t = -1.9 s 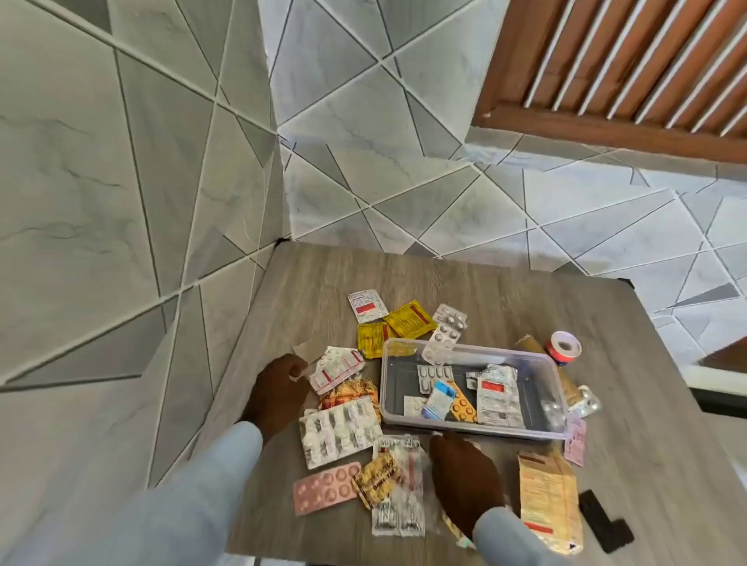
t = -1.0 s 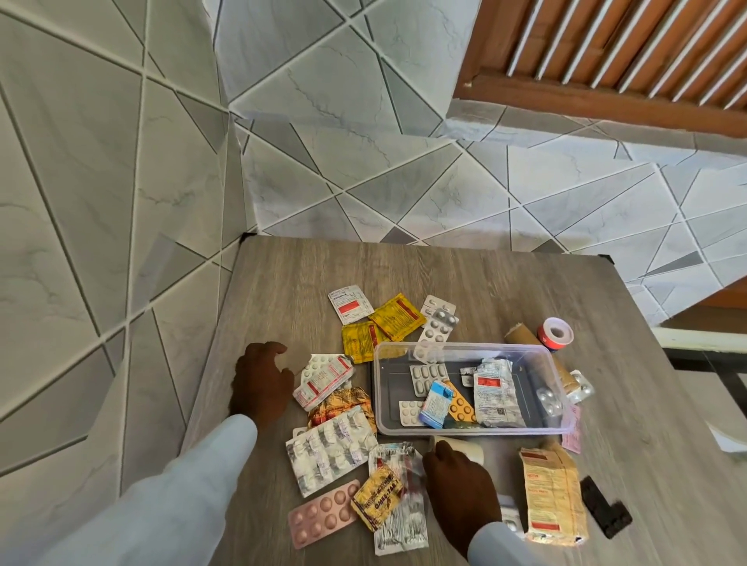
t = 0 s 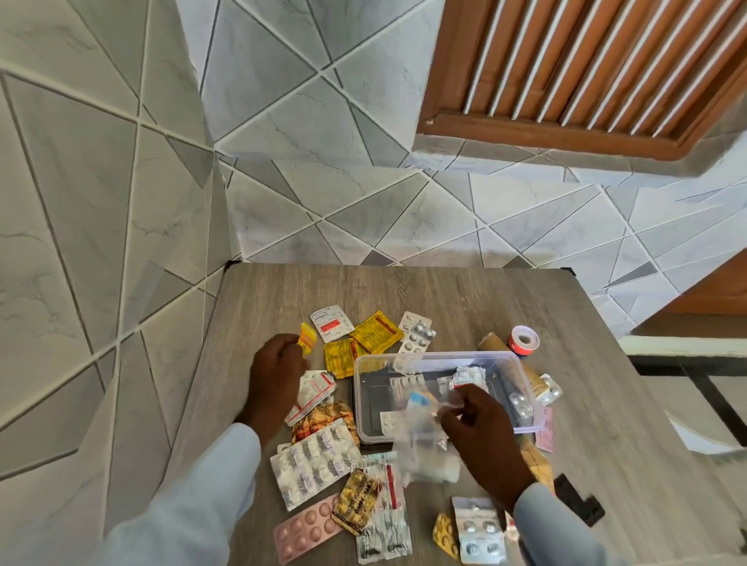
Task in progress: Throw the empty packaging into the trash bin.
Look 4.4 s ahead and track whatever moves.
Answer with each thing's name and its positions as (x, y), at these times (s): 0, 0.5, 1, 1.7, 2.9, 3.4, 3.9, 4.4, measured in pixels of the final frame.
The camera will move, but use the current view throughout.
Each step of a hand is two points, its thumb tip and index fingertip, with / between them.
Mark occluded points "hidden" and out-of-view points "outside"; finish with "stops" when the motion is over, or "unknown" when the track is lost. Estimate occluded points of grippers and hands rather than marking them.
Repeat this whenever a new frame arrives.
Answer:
small yellow medicine wrapper: (307, 338) (544, 437) outside outside (609, 388) (567, 415) stops
clear plastic zip bag: (420, 434) (557, 452) outside outside (628, 399) (584, 423) (575, 418) (575, 418)
left hand: (297, 346)/(308, 351) (550, 428)/(565, 425) outside outside (634, 371)/(635, 365) (596, 403)/(586, 402) (602, 375)/(598, 374) (708, 254)/(708, 252)
right hand: (440, 417)/(443, 410) (631, 473)/(618, 467) outside outside (670, 380)/(656, 377) (612, 405)/(604, 407) (616, 372)/(609, 374) (733, 251)/(724, 247)

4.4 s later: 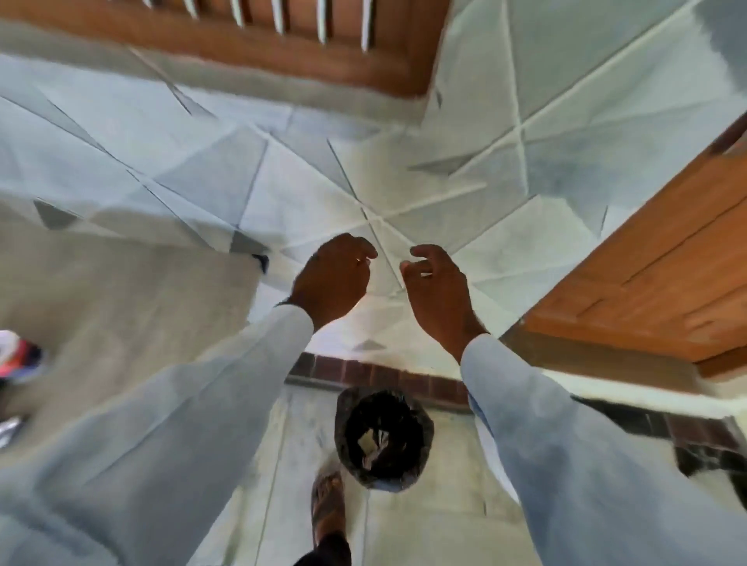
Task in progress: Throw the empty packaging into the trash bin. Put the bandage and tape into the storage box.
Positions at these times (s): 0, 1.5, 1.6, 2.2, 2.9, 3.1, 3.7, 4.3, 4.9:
right hand: (404, 261)/(409, 252) outside outside outside outside outside outside outside outside

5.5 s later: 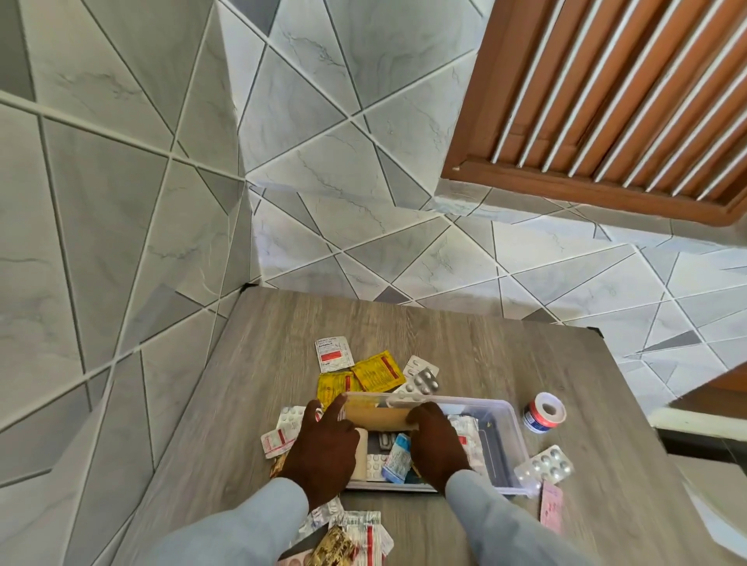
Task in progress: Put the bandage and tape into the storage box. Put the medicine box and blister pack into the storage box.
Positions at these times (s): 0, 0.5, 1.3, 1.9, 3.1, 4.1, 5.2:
red and blue adhesive tape roll: (544, 413) (548, 411) (530, 389) (383, 441) (377, 448) stops
large gold blister pack: outside outside outside outside outside (535, 553) (537, 420)
small silver blister pack: outside outside outside outside outside outside (480, 442)
left hand: (350, 452)/(351, 437) (458, 412)/(457, 404) (546, 417)/(534, 367) (388, 464)/(375, 422) outside outside (468, 433)/(465, 414)
right hand: (420, 435)/(407, 422) (552, 428)/(555, 407) (540, 393)/(538, 379) (376, 437)/(392, 433) outside/(582, 565) (575, 559)/(567, 552) (550, 430)/(546, 422)

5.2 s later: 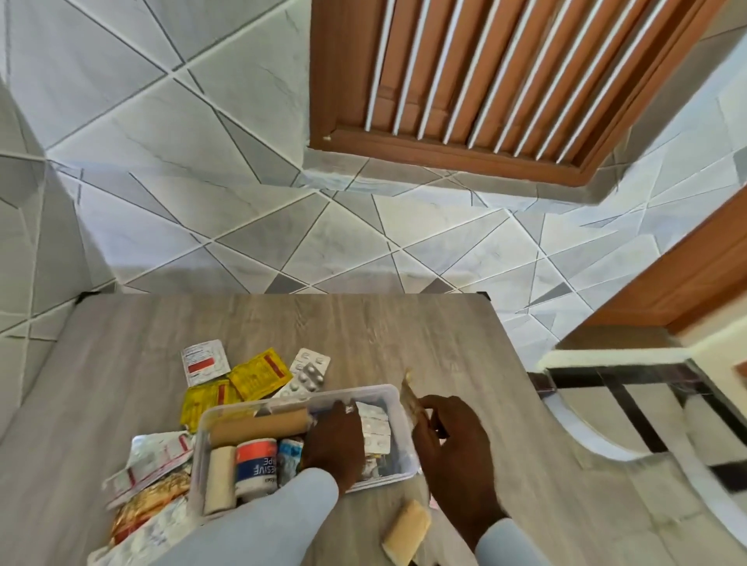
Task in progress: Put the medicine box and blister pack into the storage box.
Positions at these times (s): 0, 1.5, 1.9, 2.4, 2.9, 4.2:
short tan bandage roll: (406, 532) (421, 534) (415, 519) (322, 439) (325, 441) (319, 448)
large gold blister pack: (412, 403) (369, 425) stops
left hand: (354, 424)/(352, 404) (418, 547)/(411, 507) (416, 558)/(402, 500) (321, 457)/(316, 430) (322, 441)/(317, 442) (343, 545)/(347, 517)
right hand: (419, 414)/(416, 406) (418, 560)/(432, 501) (422, 518)/(418, 504) (340, 449)/(329, 428) (349, 438)/(337, 435) (440, 499)/(424, 434)

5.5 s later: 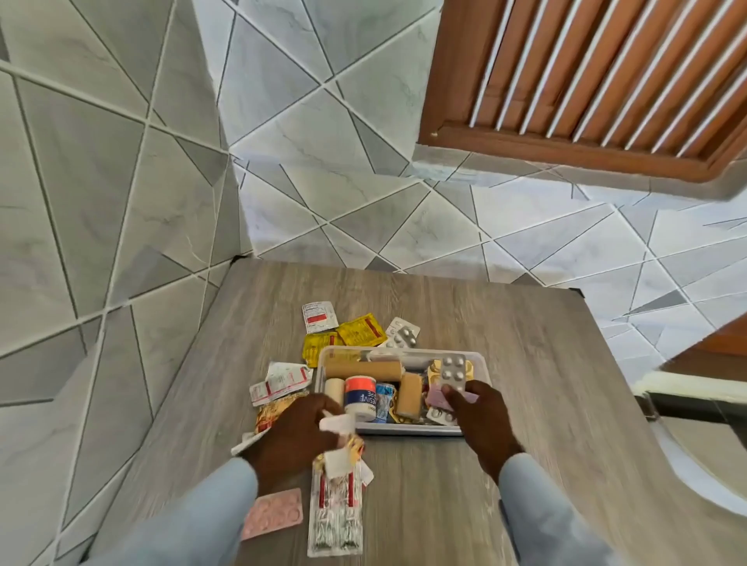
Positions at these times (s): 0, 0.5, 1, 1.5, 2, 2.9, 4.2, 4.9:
silver strip of round tablets: (453, 376) (434, 380) stops
small pink medicine strip: (445, 397) (441, 403) (452, 411) stops
gold printed foil strip: (341, 449) (416, 391) stops
silver foil pack with red stripes: (336, 509) (336, 509) (336, 509) (336, 509) (315, 497) (298, 468) (407, 388) (404, 379)
large white foil pack: (283, 446) (283, 446) (283, 446) (283, 446) (260, 441) (238, 436) (368, 374) (359, 382)
orange-gold foil pack: (278, 411) (278, 411) (278, 411) (278, 411) (266, 405) (249, 417) (242, 410) (242, 410)
left hand: (346, 447)/(344, 420) (401, 381)/(401, 363) (314, 381)/(318, 370) (272, 474)/(262, 418) (251, 471)/(236, 424) (232, 454)/(234, 440) (365, 397)/(356, 379) (350, 393)/(354, 360)
right hand: (442, 386)/(450, 395) (446, 393)/(459, 379) (393, 422)/(390, 422) (324, 491)/(370, 443) (315, 480)/(337, 461) (308, 446)/(304, 430) (412, 380)/(417, 364) (397, 421)/(392, 396)

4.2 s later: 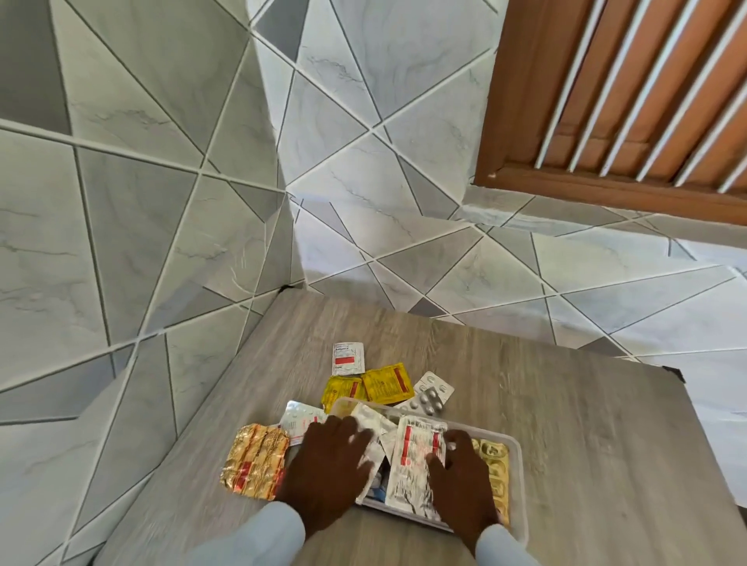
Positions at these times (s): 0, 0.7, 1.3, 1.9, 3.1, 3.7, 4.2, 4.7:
silver foil pack with red stripes: (417, 466) (412, 455) (396, 460) (388, 446) (393, 443) (388, 441) (378, 452) (378, 452)
large white foil pack: (372, 441) (359, 448) (359, 454) (357, 451) (355, 452) (354, 447) stops
left hand: (365, 467)/(362, 442) (350, 459)/(363, 419) (347, 465)/(374, 417) (343, 466)/(365, 416) (338, 479)/(360, 424) (328, 476)/(346, 444) (320, 457)/(337, 414) (251, 489)/(267, 426)
right hand: (427, 455)/(438, 435) (397, 504)/(401, 469) (382, 496)/(394, 468) (359, 476)/(369, 424) (377, 464)/(373, 425) (356, 466)/(367, 424) (353, 461)/(366, 417) outside/(253, 495)

